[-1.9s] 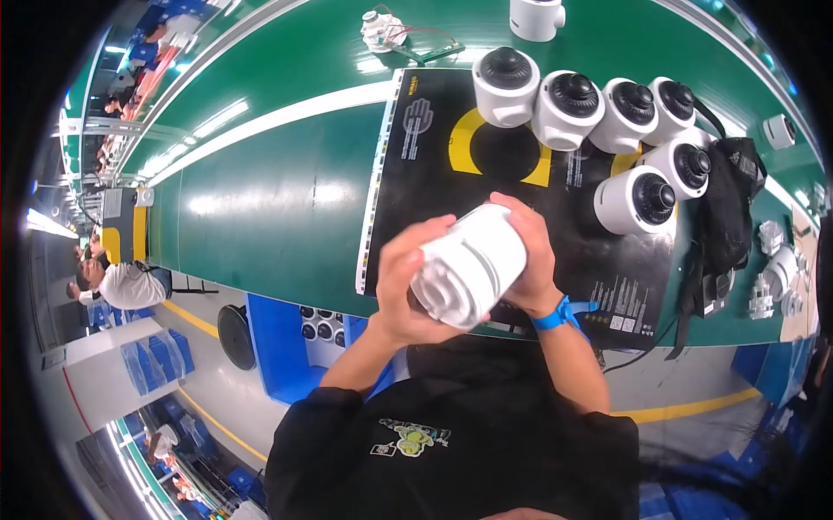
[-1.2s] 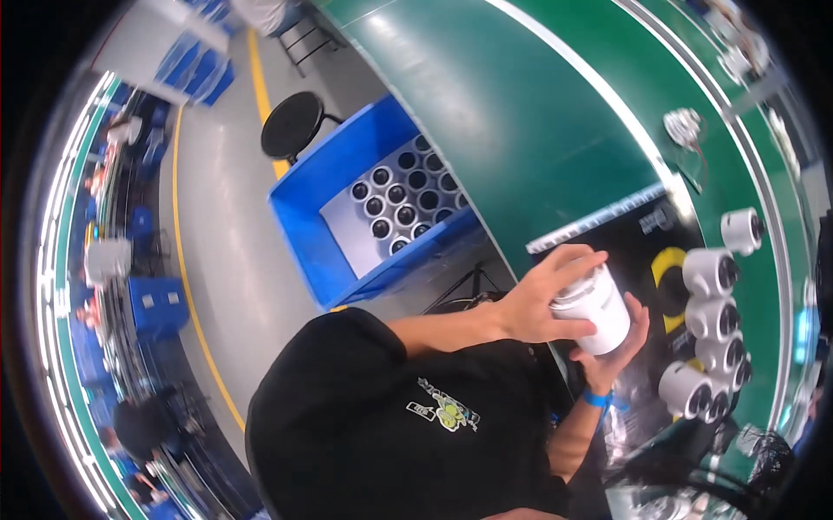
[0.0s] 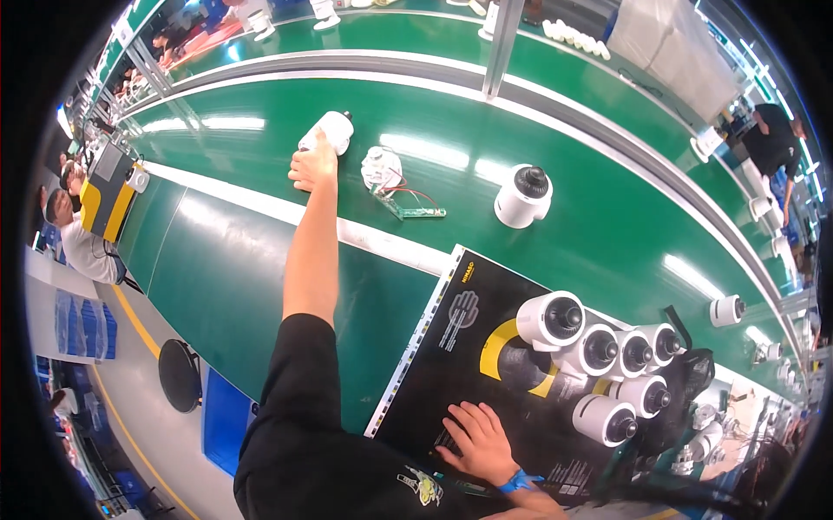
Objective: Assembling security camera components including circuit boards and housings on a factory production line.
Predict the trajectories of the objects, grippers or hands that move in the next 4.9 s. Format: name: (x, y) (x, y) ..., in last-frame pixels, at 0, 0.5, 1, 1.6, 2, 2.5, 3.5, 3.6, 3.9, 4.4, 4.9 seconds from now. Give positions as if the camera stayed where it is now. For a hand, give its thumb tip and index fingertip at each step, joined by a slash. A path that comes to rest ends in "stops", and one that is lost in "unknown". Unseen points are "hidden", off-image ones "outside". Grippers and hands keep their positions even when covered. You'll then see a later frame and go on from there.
white camera with fitted base: (328, 136) (271, 151) stops
white base with wired circuit boards: (381, 170) (358, 162) (476, 326) (492, 356) stops
white camera housing with black dome: (523, 196) (523, 196) (523, 196) (457, 172) (479, 444) (380, 305) (374, 310) (378, 308) (368, 293) (367, 286) (381, 286)
left hand: (321, 130)/(296, 158) (372, 165)/(356, 136) (468, 350)/(506, 318) (457, 160)/(457, 129) (411, 453)/(421, 366) (409, 330)/(386, 277) (393, 324)/(379, 291) (394, 322)/(376, 285) (388, 307)/(365, 269) (384, 298)/(364, 265) (399, 309)/(375, 268)
right hand: (442, 448)/(447, 423) (436, 444)/(442, 420) (442, 440)/(449, 422) (455, 446)/(462, 444) (435, 479)/(504, 433) (493, 458)/(499, 446) (626, 477)/(644, 465) (630, 477)/(649, 467) (651, 454)/(668, 447) (655, 435)/(684, 436) (531, 504)/(555, 492)

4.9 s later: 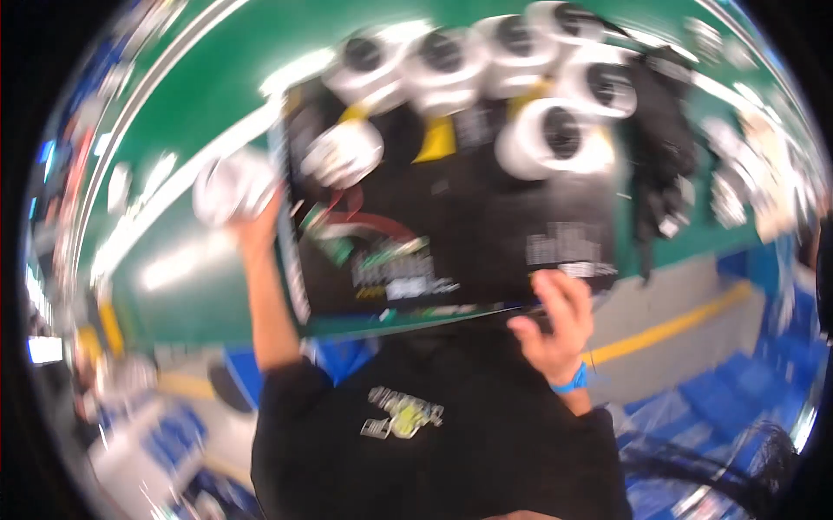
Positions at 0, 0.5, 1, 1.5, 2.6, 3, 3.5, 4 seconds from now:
white base with wired circuit boards: (342, 153) (345, 157) (334, 163) (348, 174) (358, 159) (356, 161) (366, 156) (363, 157)
white camera housing with black dome: (236, 187) (249, 185) (254, 236) (247, 247) (247, 243) (251, 240) (248, 234) (250, 232)
left hand: (276, 192)/(237, 179) (297, 199)/(257, 170) (315, 220)/(251, 187) (316, 213)/(243, 208) (305, 207)/(249, 202) (303, 205)/(253, 199) stops
right hand: (513, 310)/(531, 280) (386, 277)/(376, 264) (464, 205)/(455, 184) (421, 198)/(394, 189) (396, 206)/(374, 193) (391, 216)/(368, 203) (398, 201)/(381, 186) (390, 202)/(370, 188)

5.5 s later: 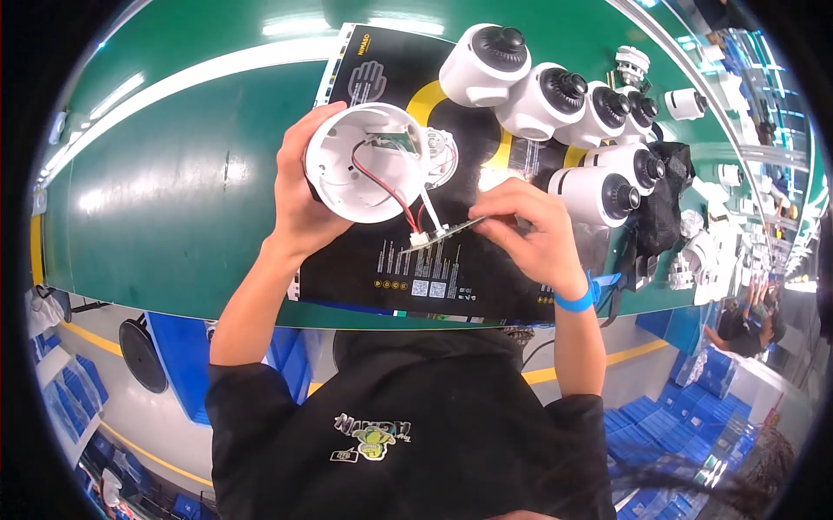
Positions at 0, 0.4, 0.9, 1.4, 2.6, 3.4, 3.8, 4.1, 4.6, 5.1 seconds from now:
white base with wired circuit boards: (439, 156) (447, 164) (448, 180) (451, 192) (444, 272) (438, 229) (441, 201) (423, 216) (484, 226) (520, 308)
white camera housing with black dome: (366, 162) (388, 179) (376, 180) (384, 184) (392, 202) (386, 193) (401, 192) (399, 198) (442, 216) (511, 273)
white camera housing with black dome: (181, 11) (181, 11) (181, 11) (181, 11) (181, 11) (181, 11) (181, 11) (181, 11) (337, 98) (385, 146)
left hand: (385, 191)/(330, 115) (380, 175)/(354, 136) (376, 179)/(337, 133) (377, 183)/(348, 140) (391, 190)/(373, 155) (394, 213)/(364, 153) (359, 209)/(334, 91) (207, 0)/(148, 11) (354, 135)/(321, 48) outside
right hand: (480, 231)/(478, 211) (528, 246)/(530, 241) (474, 269)/(481, 262) (425, 249)/(451, 126) (405, 306)/(466, 248) (416, 266)/(468, 159) (408, 240)/(453, 143) (421, 245)/(427, 163) (450, 281)/(472, 177) (496, 332)/(534, 279)

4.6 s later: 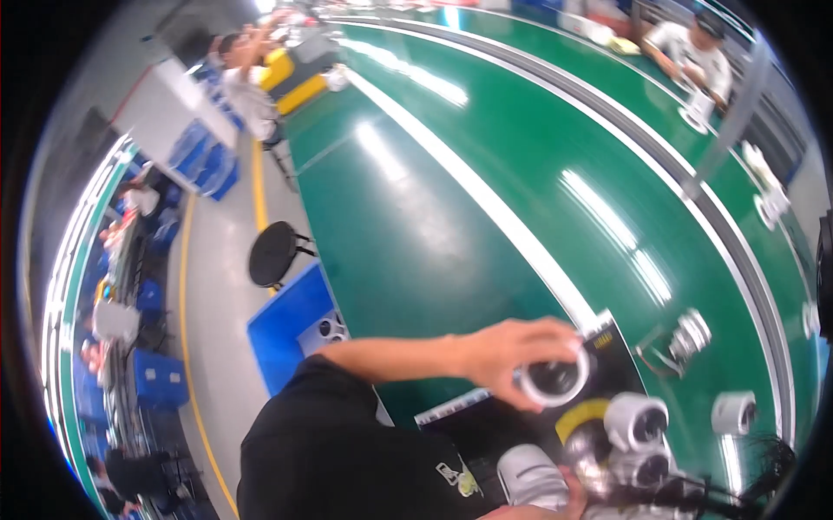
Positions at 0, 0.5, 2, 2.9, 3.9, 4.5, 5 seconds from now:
white base with wired circuit boards: (540, 497) outside outside outside outside outside outside
white camera housing with black dome: (528, 474) outside outside outside outside outside outside
white camera housing with black dome: (552, 372) (545, 418) stops
white camera housing with black dome: (733, 412) (733, 412) (733, 412) (480, 499) (509, 491) stops
left hand: (538, 399)/(574, 341) (640, 312)/(634, 262) (719, 342)/(734, 293) (465, 503)/(503, 496) outside outside outside
right hand: (495, 502)/(561, 474) outside outside outside outside outside outside

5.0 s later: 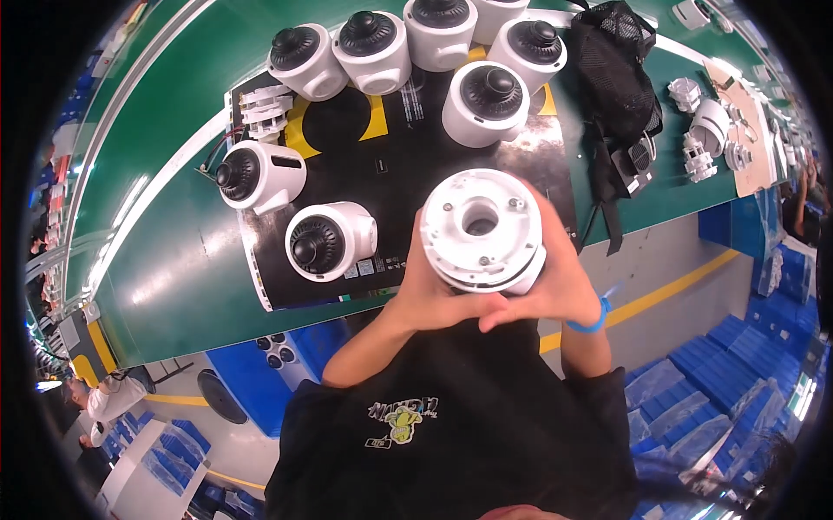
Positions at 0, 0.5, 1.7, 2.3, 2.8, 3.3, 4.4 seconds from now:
white base with wired circuit boards: (480, 224) (500, 265) (522, 250) (383, 289) (174, 69) (175, 65) (122, 121)
white camera housing with black dome: (484, 253) (498, 275) (512, 307) (414, 343) (182, 85) (177, 86) (126, 137)
white camera housing with black dome: outside outside outside outside outside outside (249, 346)
left hand: (502, 308)/(460, 200) (506, 294)/(528, 231) (508, 369)/(505, 273) (428, 419)/(271, 382) (187, 105)/(171, 59) (193, 53)/(174, 36) (303, 365)/(246, 292)
right hand: (483, 335)/(515, 169) (477, 331)/(489, 208) (608, 278)/(512, 215) (484, 311)/(367, 205) (444, 278)/(427, 235) (449, 247)/(439, 221) (284, 442)/(177, 343)

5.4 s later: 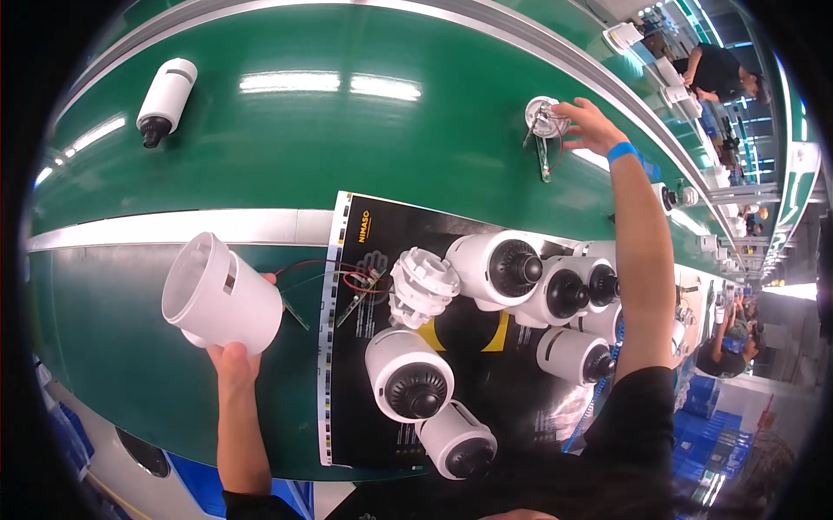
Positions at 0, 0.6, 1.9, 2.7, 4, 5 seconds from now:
white base with wired circuit boards: (422, 285) (422, 285) (423, 288) hidden (452, 336) (445, 334)
white camera housing with black dome: (221, 296) (218, 262) (205, 253) (203, 257) (343, 259) (328, 267)
white base with wired circuit boards: (545, 117) (725, 181) (502, 383) stops
left hand: (237, 348)/(224, 263) (230, 310)/(223, 242) (237, 301)/(170, 277) (232, 304)/(163, 290) (349, 299)/(254, 271) (283, 278)/(243, 304)
right hand: (550, 107)/(574, 104) (771, 237)/(745, 180) (365, 295)/(350, 294) (306, 299)/(317, 279) (476, 301)/(450, 286) (444, 321)/(428, 306)

